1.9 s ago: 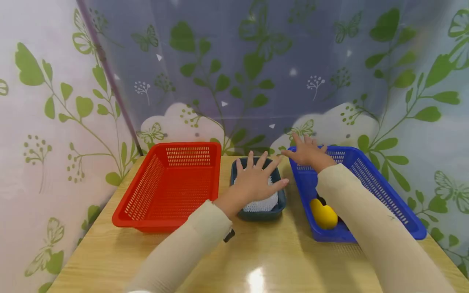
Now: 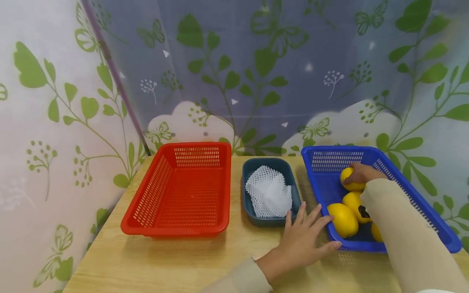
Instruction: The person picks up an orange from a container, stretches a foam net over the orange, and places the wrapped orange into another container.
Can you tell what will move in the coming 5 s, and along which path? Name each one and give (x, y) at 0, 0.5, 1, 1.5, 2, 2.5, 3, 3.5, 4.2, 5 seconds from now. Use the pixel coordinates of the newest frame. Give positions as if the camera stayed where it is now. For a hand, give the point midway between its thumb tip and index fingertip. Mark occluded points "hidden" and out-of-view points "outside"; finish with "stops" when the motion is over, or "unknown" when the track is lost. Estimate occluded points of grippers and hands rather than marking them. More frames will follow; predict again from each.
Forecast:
yellow-orange citrus fruit: (353, 179) (352, 179) (351, 175) (342, 162) (332, 154) (310, 165) (276, 191) (269, 210) (263, 211) (268, 223)
right hand: (343, 173) (343, 173) (341, 169) (332, 157) (323, 150) (304, 162) (277, 190) (269, 211) (271, 201) (268, 208)

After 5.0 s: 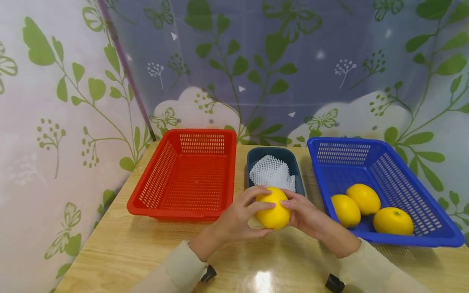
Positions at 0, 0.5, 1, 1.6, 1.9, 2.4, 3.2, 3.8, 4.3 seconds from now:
yellow-orange citrus fruit: (273, 208) (275, 207) (272, 216) (272, 224) (272, 229) (272, 233) (270, 232) (271, 231) (272, 229)
left hand: (271, 215) (266, 197) (270, 208) (273, 216) (274, 221) (274, 226) (272, 225) stops
right hand: (272, 195) (273, 203) (271, 213) (280, 182) (275, 183) (272, 185) (275, 180) (285, 171) (290, 170)

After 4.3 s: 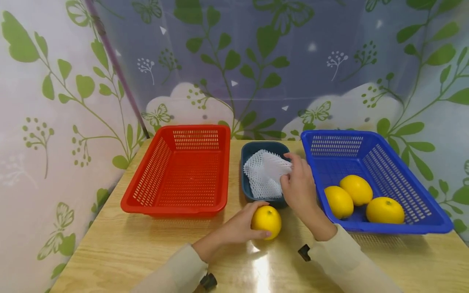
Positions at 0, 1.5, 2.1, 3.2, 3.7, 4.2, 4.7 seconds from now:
white foam net sleeve: (272, 173) (271, 182) (272, 184) (259, 213) (270, 203) (279, 201) (269, 217)
left hand: (268, 215) (253, 170) (253, 176) (259, 191) (252, 185) (258, 197) (255, 214)
right hand: (284, 163) (282, 173) (300, 161) (267, 188) (274, 190) (276, 198) (278, 209)

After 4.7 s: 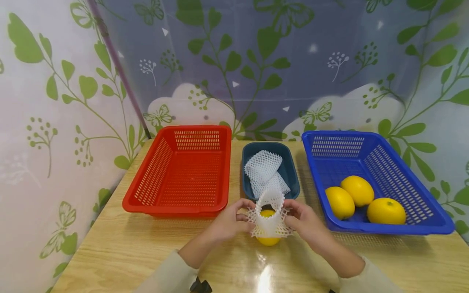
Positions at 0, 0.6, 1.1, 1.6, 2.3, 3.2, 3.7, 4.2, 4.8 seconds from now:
yellow-orange citrus fruit: (268, 228) (268, 228) (267, 227) (269, 227) (270, 200) (264, 197) (266, 197) stops
white foam net sleeve: (270, 217) (269, 225) (269, 222) (269, 224) (272, 194) (269, 191) (270, 191) (271, 192) (271, 196)
left hand: (255, 214) (253, 222) (252, 218) (255, 216) (256, 187) (250, 182) stops
right hand: (279, 210) (279, 218) (279, 216) (278, 211) (278, 188) (278, 185) (279, 182) (280, 183) (281, 186)

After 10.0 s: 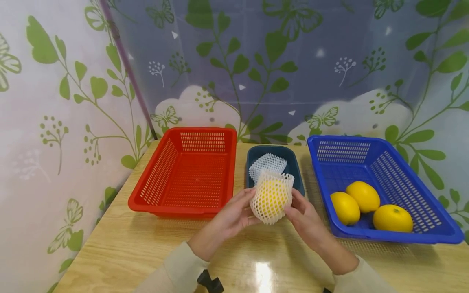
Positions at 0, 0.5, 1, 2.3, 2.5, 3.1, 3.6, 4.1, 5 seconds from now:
yellow-orange citrus fruit: (272, 198) (274, 198) (276, 199) (273, 202) (273, 203) (274, 197) (272, 197) (258, 190) (187, 165)
white foam net sleeve: (272, 196) (274, 197) (276, 199) (274, 201) (274, 202) (275, 197) (274, 197) (259, 190) (188, 165)
left hand: (257, 187) (258, 189) (257, 182) (266, 193) (266, 193) (264, 186) (269, 189) (256, 182) (188, 160)
right hand: (279, 192) (279, 193) (281, 192) (281, 195) (282, 195) (282, 191) (281, 190) (272, 182) (235, 179)

